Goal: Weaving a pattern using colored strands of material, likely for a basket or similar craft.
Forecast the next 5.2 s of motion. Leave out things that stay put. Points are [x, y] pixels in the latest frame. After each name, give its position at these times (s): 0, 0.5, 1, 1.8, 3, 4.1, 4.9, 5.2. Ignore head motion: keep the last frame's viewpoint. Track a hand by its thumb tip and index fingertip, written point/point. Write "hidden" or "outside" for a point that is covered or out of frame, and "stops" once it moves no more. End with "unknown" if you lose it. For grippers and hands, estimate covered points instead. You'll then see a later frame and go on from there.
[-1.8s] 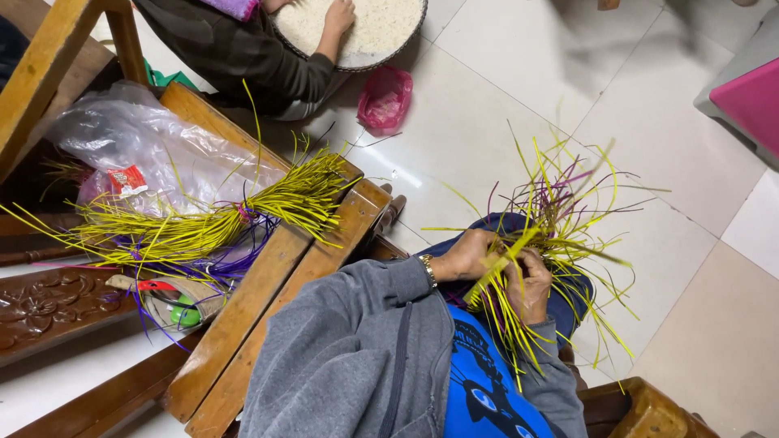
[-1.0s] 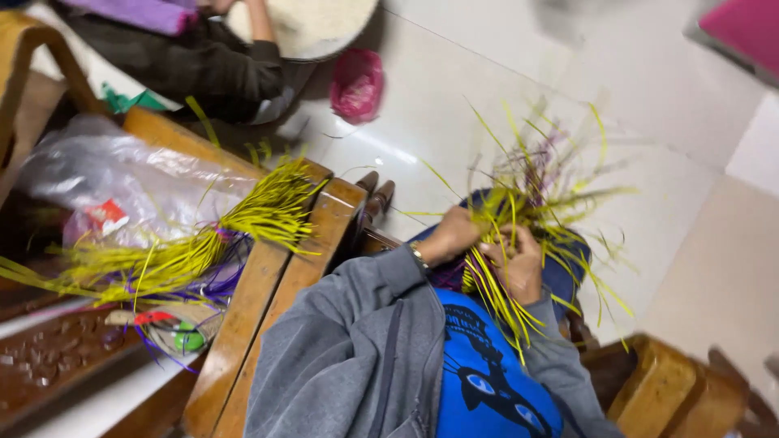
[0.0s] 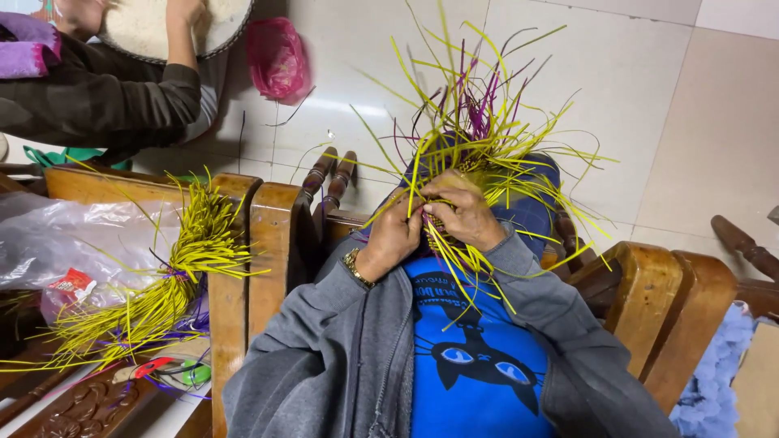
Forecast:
yellow and purple woven piece: [463, 173] [462, 173] [460, 170] [460, 169] [463, 180] [443, 175] [439, 180] [436, 181]
left hand: [421, 208]/[425, 202] [426, 203]/[431, 202] [426, 202]/[435, 205] [425, 199]/[427, 200] [446, 197]/[448, 194] [412, 204]/[412, 202] [419, 209]/[405, 198] [418, 223]/[404, 214]
right hand: [425, 202]/[423, 194] [430, 195]/[421, 195] [434, 196]/[421, 191] [432, 194]/[435, 197] [430, 236]/[451, 236] [413, 225]/[419, 229] [399, 258]/[404, 235] [404, 263]/[416, 251]

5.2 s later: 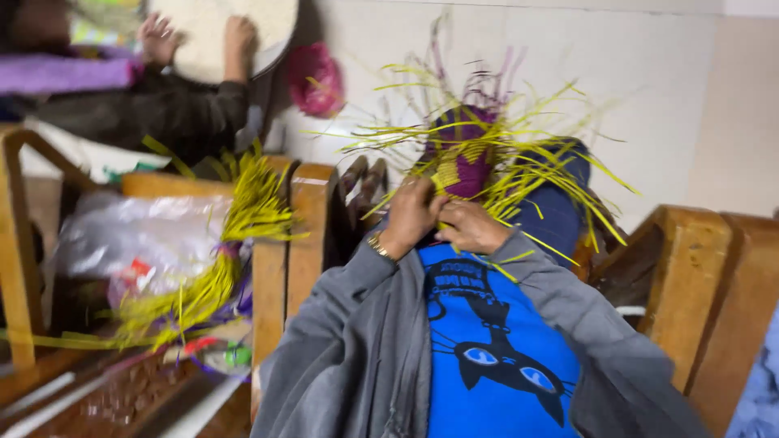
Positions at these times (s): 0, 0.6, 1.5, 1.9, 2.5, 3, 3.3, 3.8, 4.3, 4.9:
yellow and purple woven piece: [463, 161] [470, 158] [515, 153] stops
single yellow strand: hidden hidden hidden hidden hidden [278, 260] [417, 288] [441, 293] [616, 287] [641, 251]
left hand: [446, 198]/[432, 189] [448, 233]/[437, 214] [230, 235]/[235, 226] [245, 216]/[254, 206] [245, 217]/[257, 206] [340, 256]/[354, 250] [552, 334]/[575, 342] [527, 308]/[537, 302] [481, 297]/[492, 295] [469, 289]/[465, 300]
right hand: [433, 237]/[445, 225] [515, 266]/[510, 234] [597, 224]/[601, 217] [585, 228]/[589, 219] [581, 225]/[585, 217] [540, 253]/[545, 243] [503, 318]/[503, 290] [547, 281]/[542, 289] outside outside

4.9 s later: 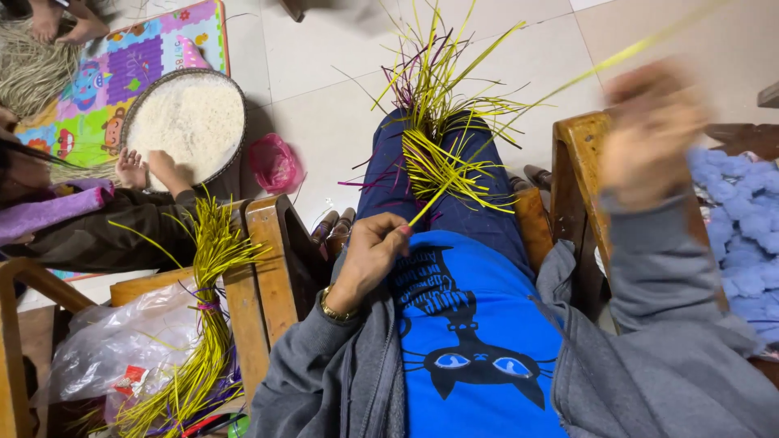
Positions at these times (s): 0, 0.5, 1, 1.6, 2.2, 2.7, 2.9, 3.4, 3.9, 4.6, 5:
single yellow strand: [511, 122] [446, 226] [455, 196] outside outside [525, 169] [531, 157] [490, 198] [483, 191] [484, 185] [488, 179]
left hand: [409, 227]/[410, 240] [439, 232]/[446, 242] [378, 266]/[388, 272] [416, 174]/[419, 170] [480, 179]/[488, 184] [460, 225]/[453, 234] [442, 224]/[439, 232] [499, 194]/[490, 178] [480, 191]/[483, 185] [472, 197]/[473, 190] [469, 179]/[478, 173]
right hand: [707, 115]/[643, 77] [458, 219]/[451, 208] [581, 111]/[568, 102] [513, 127]/[515, 118] [486, 154]/[487, 145] [626, 75]/[621, 72] [638, 81]/[628, 72] [506, 180]/[488, 166] [494, 175]/[482, 167] [493, 178]/[485, 175] [508, 181]/[489, 178]

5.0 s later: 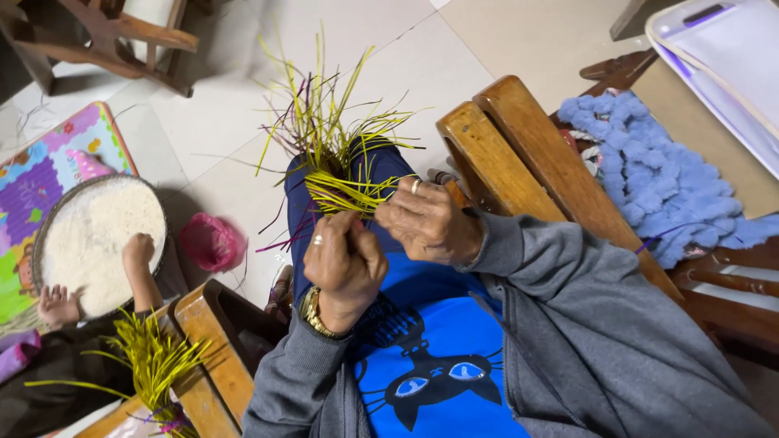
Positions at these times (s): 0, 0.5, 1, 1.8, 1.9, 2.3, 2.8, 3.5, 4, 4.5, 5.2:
single yellow strand: [368, 217] [364, 189] [398, 155] [379, 242] [378, 242] [381, 250] [367, 254] [370, 256] [400, 228] [378, 228] [370, 230]
left hand: [353, 222]/[358, 213] [327, 185]/[342, 184] [270, 210]/[275, 217] [273, 209]/[274, 209] [279, 209]/[283, 208] [292, 210]/[296, 207] [297, 214]/[302, 212] [308, 213]/[313, 214] [354, 215]/[352, 214] [361, 228]/[365, 226] [375, 238]/[375, 234]
right hand: [383, 214]/[368, 215] [376, 187]/[372, 189] [478, 73]/[468, 86] [691, 77]/[678, 77] [686, 95]/[670, 88] [551, 178]/[514, 176] [633, 146]/[601, 139] [641, 157]/[639, 145] [638, 119]/[659, 102] [392, 225]/[384, 226] [387, 229]/[378, 232]

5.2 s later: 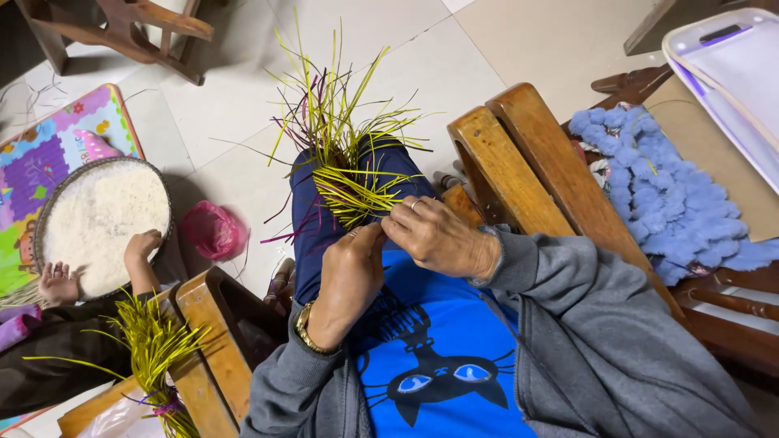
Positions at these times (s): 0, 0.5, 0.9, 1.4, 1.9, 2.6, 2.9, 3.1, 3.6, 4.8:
single yellow strand: [380, 226] [383, 229] [390, 196] [383, 216] [393, 220] [383, 225] [393, 205] [389, 210] [389, 211] [443, 151]
left hand: [384, 235]/[384, 230] [365, 256]/[375, 266] [360, 241]/[369, 243] [381, 211]/[383, 212] [384, 226]/[386, 229] [389, 230]/[392, 234] [396, 227]/[400, 230] [388, 231]/[396, 242] [370, 247]/[373, 249] outside
right hand: [396, 226]/[387, 228] [424, 159]/[422, 155] [429, 140]/[427, 146] [387, 215]/[387, 212] [401, 189]/[392, 191] [380, 229]/[385, 227] [387, 228]/[386, 222] [393, 225]/[392, 223] [405, 213]/[395, 214] [436, 153]/[442, 155]

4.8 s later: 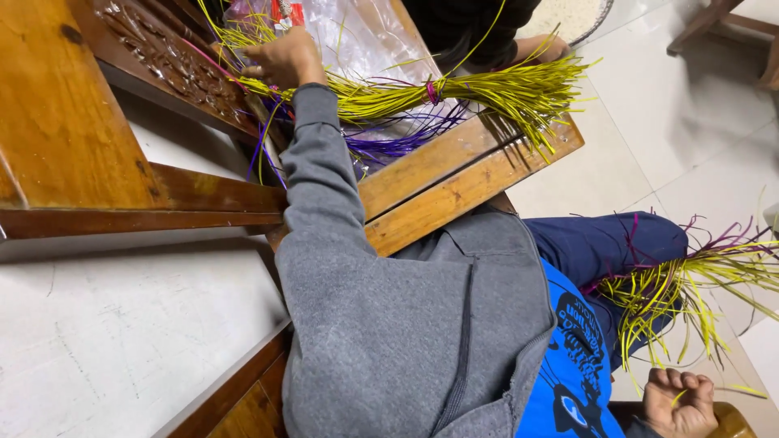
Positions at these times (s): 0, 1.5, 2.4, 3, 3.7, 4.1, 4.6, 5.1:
long tied bundle of yellow strands: [426, 91] [426, 91] [437, 87] [428, 25] [358, 99] [356, 103] [340, 128] [336, 138]
single yellow strand: [712, 388] [714, 395] [707, 380] [703, 381] [697, 381] [695, 378] stops
short tied bundle of yellow strands: [250, 36] outside [340, 82] [284, 70] outside [267, 45] [275, 65] [275, 65]
left hand: [292, 39]/[237, 51] [311, 1]/outside [431, 108]/[431, 45] [378, 58]/[379, 51] [287, 70]/[289, 50] [368, 47]/[373, 32] [371, 133]/[348, 126] [347, 127]/[337, 108]
right hand: [708, 379]/[703, 384] [704, 382]/[698, 386] [695, 374]/[690, 375] [691, 378]/[689, 382] [688, 376]/[684, 382] stops

